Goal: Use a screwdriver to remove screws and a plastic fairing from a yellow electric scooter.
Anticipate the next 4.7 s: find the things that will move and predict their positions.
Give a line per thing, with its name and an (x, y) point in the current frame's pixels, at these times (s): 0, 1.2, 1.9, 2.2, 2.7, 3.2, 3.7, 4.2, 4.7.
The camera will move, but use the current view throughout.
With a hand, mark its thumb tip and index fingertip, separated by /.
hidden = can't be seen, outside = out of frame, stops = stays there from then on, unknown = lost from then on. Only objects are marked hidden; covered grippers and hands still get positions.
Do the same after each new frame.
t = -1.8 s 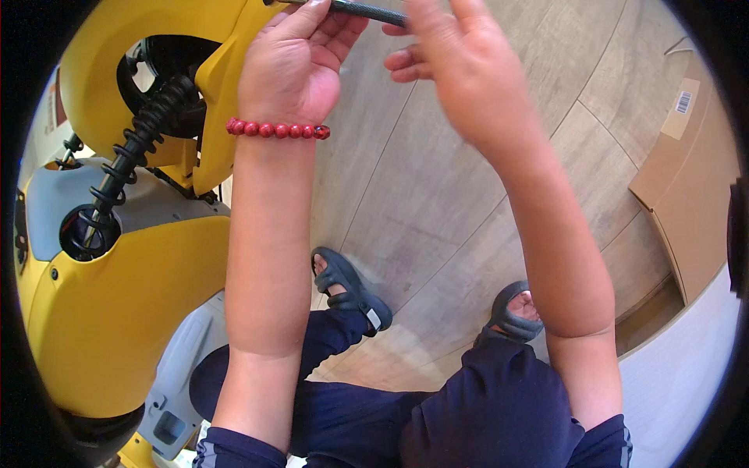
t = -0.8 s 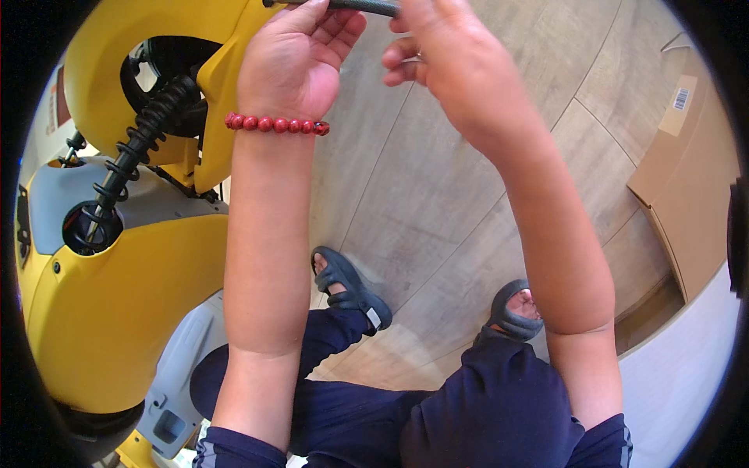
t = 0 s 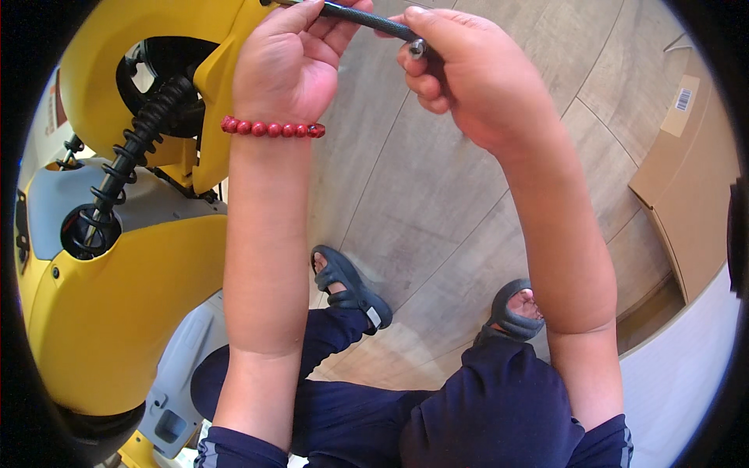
black L-shaped screwdriver: (369, 20) (379, 23) (409, 28) (378, 23) (356, 27) (351, 14) (373, 22) stops
left hand: outside outside (267, 4)/outside (266, 4)/outside (301, 20)/(309, 23) outside/(320, 8) (312, 1)/(325, 6) outside (318, 3)/outside
right hand: (419, 5)/(392, 42) (417, 3)/(401, 21) (439, 25)/(421, 43) (406, 17)/(400, 46) (383, 17)/(376, 43) (389, 11)/(394, 19) (421, 5)/(401, 26) (417, 16)/(397, 34) (408, 12)/(387, 15)

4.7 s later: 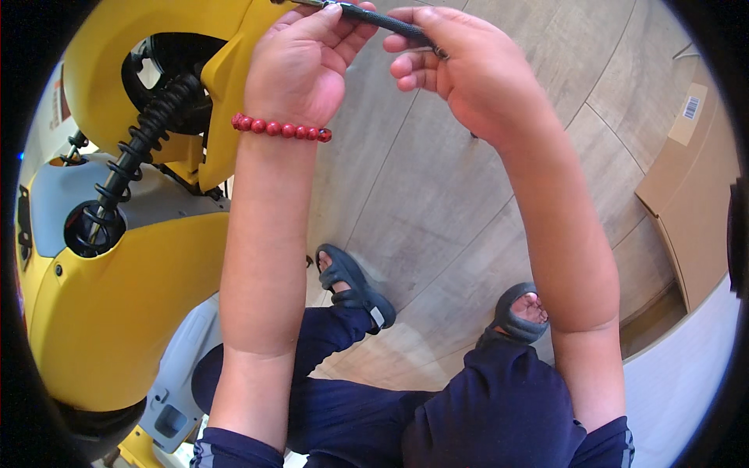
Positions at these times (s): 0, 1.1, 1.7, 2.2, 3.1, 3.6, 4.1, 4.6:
black L-shaped screwdriver: (377, 19) (375, 56) (344, 157) (341, 141) (405, 109) (453, 89) (364, 181) (339, 199)
long black screw: hidden hidden (344, 76) (360, 80) (396, 89) (471, 111) (463, 114) (463, 114)
left hand: (325, 3)/outside (341, 29)/(347, 15) (332, 134)/(333, 124) (341, 91)/(343, 93) (388, 95)/(384, 94) (459, 113)/(452, 109) (381, 123)/(386, 128) (313, 145)/(327, 144)
right hand: (415, 13)/(394, 15) outside (493, 20)/(487, 16) (538, 55)/(529, 48) (540, 66)/(529, 57) (538, 63)/(526, 55) (502, 77)/(493, 69) (362, 221)/(369, 238)

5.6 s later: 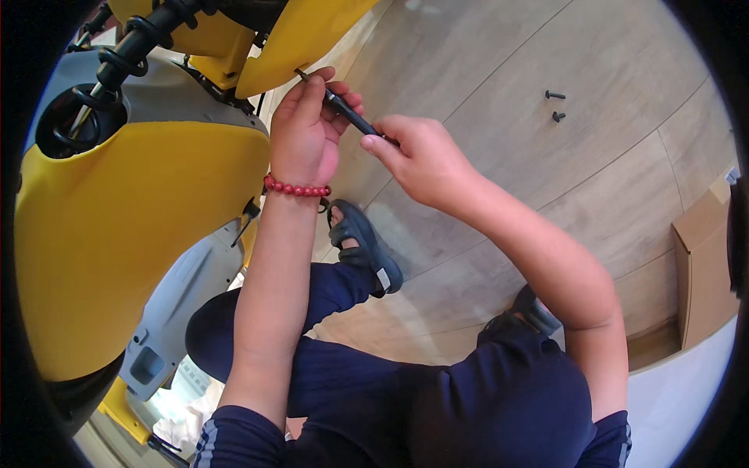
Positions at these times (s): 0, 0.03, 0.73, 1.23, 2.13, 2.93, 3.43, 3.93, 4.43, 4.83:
black L-shaped screwdriver: (350, 115) (350, 115) (344, 121) (353, 106) (356, 98) (358, 120) (349, 113) (348, 119) (367, 107) (354, 117)
left hand: (312, 80)/(330, 72) (312, 79)/(330, 72) (311, 77)/(329, 73) (316, 69)/(336, 70) (319, 62)/(344, 64) (310, 68)/(326, 68) (305, 71)/(327, 72) (309, 73)/(324, 71) (317, 72)/(333, 68) (307, 71)/(325, 62)
right hand: (367, 141)/(387, 151) (366, 141)/(386, 152) (356, 142)/(361, 173) (366, 134)/(385, 151) (364, 121)/(388, 132) (394, 100)/(367, 134) (362, 122)/(370, 153) (365, 146)/(379, 146) (382, 130)/(385, 143) (379, 135)/(363, 154)

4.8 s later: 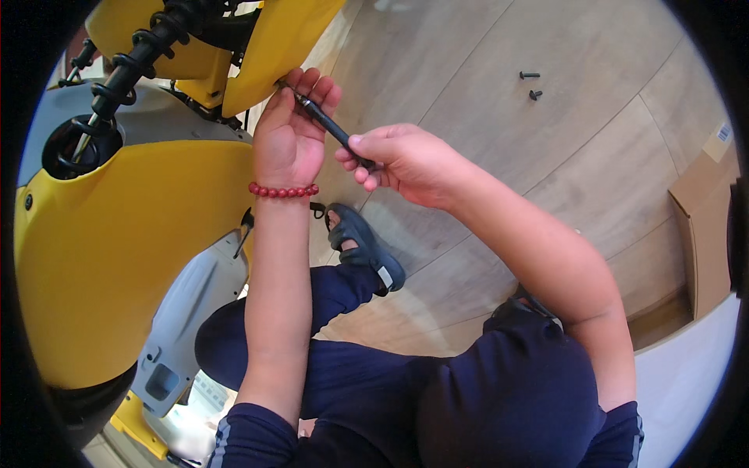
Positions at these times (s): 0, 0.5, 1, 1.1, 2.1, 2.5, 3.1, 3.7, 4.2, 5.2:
black L-shaped screwdriver: (329, 124) (330, 124) (331, 132) (329, 133) (339, 106) (335, 117) (331, 116) (329, 115) (346, 103) (343, 132)
left hand: (280, 86)/(296, 76) (276, 86)/(295, 76) (284, 90)/(298, 84) (282, 91)/(297, 84) (285, 88)/(297, 82) (256, 80)/(274, 70) (215, 72)/(272, 65) (249, 81)/(296, 83) (303, 87)/(312, 93) (290, 95)/(304, 90)
right hand: (354, 138)/(342, 158) (358, 129)/(344, 155) (370, 118)/(361, 135) (375, 121)/(360, 147) (368, 115)/(363, 138) (359, 126)/(363, 135) (355, 140)/(368, 138) (349, 141)/(369, 140) (389, 145)/(396, 114) (354, 125)/(347, 135)

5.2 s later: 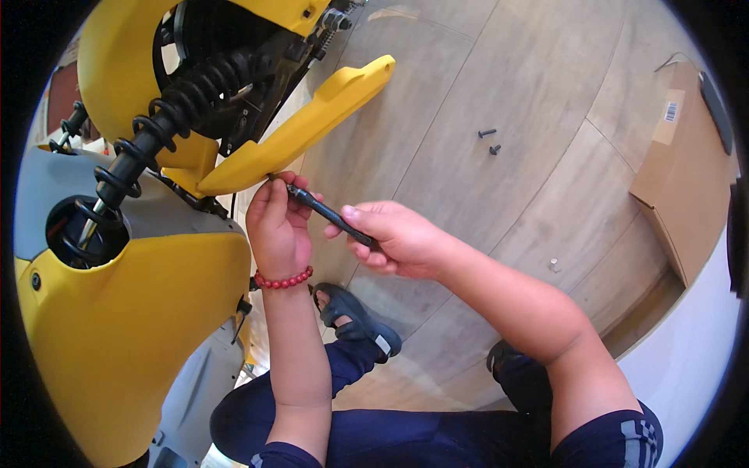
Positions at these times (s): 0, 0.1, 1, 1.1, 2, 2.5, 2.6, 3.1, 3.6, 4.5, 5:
black L-shaped screwdriver: (328, 213) (321, 204) (320, 220) (319, 213) (318, 215) (326, 200) (330, 203) (328, 207) (343, 198) (401, 191) (434, 208)
yellow plastic fairing: (302, 128) (302, 128) (302, 128) (302, 128) (302, 128) (302, 128) (302, 128) (302, 128) (309, 138) (378, 142) (381, 130)
black screw: hidden hidden hidden hidden hidden hidden hidden hidden (277, 163) (367, 178) (402, 185)
left hand: (274, 181)/(287, 175) (275, 178)/(288, 173) (271, 184)/(287, 175) (271, 182)/(285, 173) (275, 179)/(291, 171) (280, 181)/(294, 172) (280, 178)/(294, 169) (280, 177)/(299, 168) (302, 180)/(309, 164) (333, 185)/(353, 172) (350, 178)/(357, 165)
right hand: (338, 206)/(331, 215) (337, 212)/(335, 224) (356, 222)/(340, 244) (345, 225)/(334, 238) (355, 225)/(342, 226) (347, 218)/(342, 212) (355, 198)/(344, 212) (356, 188)/(340, 209) (362, 214)/(359, 208) (419, 192)/(419, 186) (460, 201)/(462, 200)

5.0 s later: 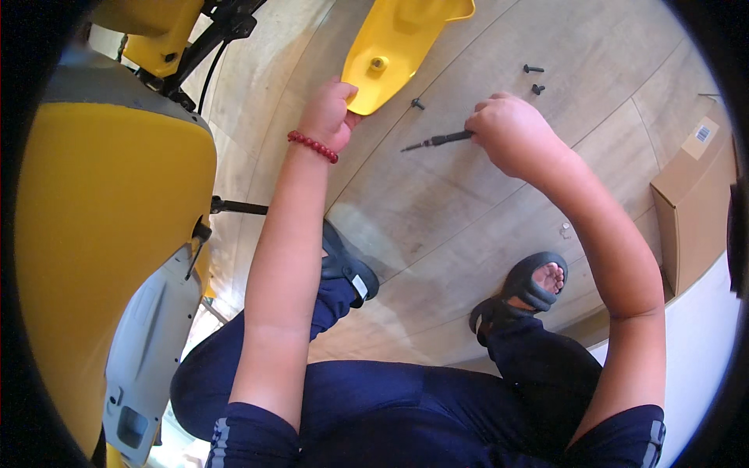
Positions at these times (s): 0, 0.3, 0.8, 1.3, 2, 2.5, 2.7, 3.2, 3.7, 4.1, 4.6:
black L-shaped screwdriver: (452, 137) (472, 162) (472, 162) (472, 162) (472, 162) (445, 172) (442, 183) (552, 172) (607, 221) (613, 222) (613, 208)
yellow plastic fairing: (400, 41) (388, 44) (412, 37) (449, 39) (479, 17) (466, 43) (468, 45) (464, 37) stops
left hand: (353, 86)/(362, 75) (342, 86)/(352, 72) (351, 102)/(363, 86) (373, 101)/(389, 84) (384, 96)/(398, 85) (380, 90)/(388, 75) (383, 82)/(384, 80) (355, 51)/(356, 52) (357, 47)/(361, 44) (328, 23)/(341, 22) (358, 17)/(374, 18)
right hand: (483, 136)/(484, 136) (449, 134)/(445, 120) (532, 78)/(528, 62) (539, 59)/(533, 39) (435, 55)/(425, 45) (462, 168)/(460, 156) (463, 179)/(461, 168) (567, 194)/(577, 183) (605, 220)/(612, 225) (609, 216)/(607, 230) (610, 207)/(610, 213)

